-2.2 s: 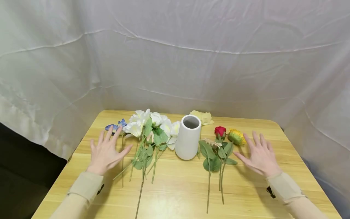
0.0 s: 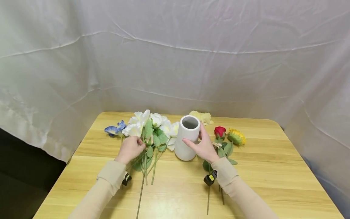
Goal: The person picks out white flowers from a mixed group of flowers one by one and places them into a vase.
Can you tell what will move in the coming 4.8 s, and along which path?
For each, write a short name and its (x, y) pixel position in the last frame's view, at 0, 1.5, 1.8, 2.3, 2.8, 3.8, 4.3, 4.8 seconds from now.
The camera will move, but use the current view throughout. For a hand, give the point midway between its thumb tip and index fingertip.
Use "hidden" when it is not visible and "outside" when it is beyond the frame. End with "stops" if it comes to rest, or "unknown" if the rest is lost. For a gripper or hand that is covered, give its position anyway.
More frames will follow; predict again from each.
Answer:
white rose with leafy stem: (145, 122) (155, 99) (156, 88) (172, 67) (189, 81) (199, 101) (201, 118) (196, 118)
left hand: (145, 146) (155, 126) (159, 117) (176, 100) (190, 110) (190, 124) (187, 126) (181, 123)

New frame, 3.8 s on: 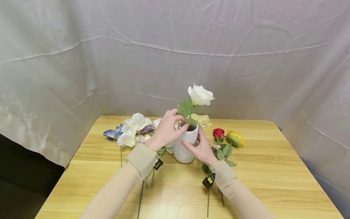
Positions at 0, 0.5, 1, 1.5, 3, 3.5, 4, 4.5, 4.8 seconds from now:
white rose with leafy stem: (197, 103) (199, 120) (194, 120) stops
left hand: (188, 126) (185, 128) (179, 125) (168, 127) (139, 139) (142, 143) stops

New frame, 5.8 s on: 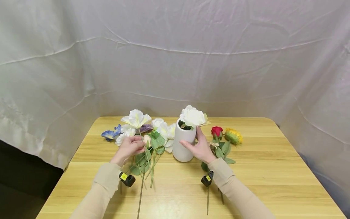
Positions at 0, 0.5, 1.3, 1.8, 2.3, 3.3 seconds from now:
white iris with thin stem: (136, 120) (136, 117) (145, 102) (151, 90) (148, 68) (129, 59)
left hand: (145, 141) (145, 140) (149, 127) (155, 117) (157, 100) (159, 89)

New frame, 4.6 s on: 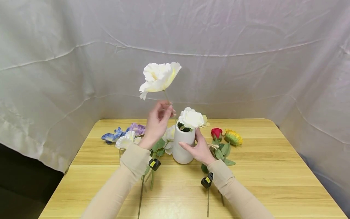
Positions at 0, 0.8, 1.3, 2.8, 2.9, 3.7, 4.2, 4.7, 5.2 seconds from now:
white iris with thin stem: (160, 80) (165, 89) (171, 98) (177, 97) (178, 99) (185, 101) stops
left hand: (173, 107) (177, 113) (179, 116) (181, 112) (181, 113) (179, 119) (169, 125) (156, 129) (136, 134)

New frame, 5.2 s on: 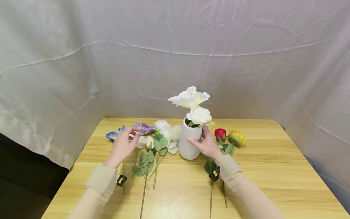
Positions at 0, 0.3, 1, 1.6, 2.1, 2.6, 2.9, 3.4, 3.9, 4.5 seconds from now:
white iris with thin stem: (139, 142) (139, 142) (139, 142) (136, 139) (135, 139) (133, 136) (137, 132) (137, 126) (136, 124) (136, 117)
left hand: (140, 133) (134, 143) (142, 156) (145, 159) (144, 158) (140, 158) (140, 155) (136, 149) (136, 145) (136, 138)

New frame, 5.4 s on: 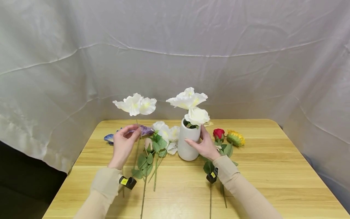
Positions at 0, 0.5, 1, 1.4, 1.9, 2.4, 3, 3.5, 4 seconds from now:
white iris with thin stem: (135, 106) (140, 94) (161, 83) (170, 77) (176, 82) (179, 88) (176, 91) stops
left hand: (141, 128) (149, 118) (167, 108) (174, 102) (179, 102) (179, 105) (179, 109) (184, 110) (185, 112)

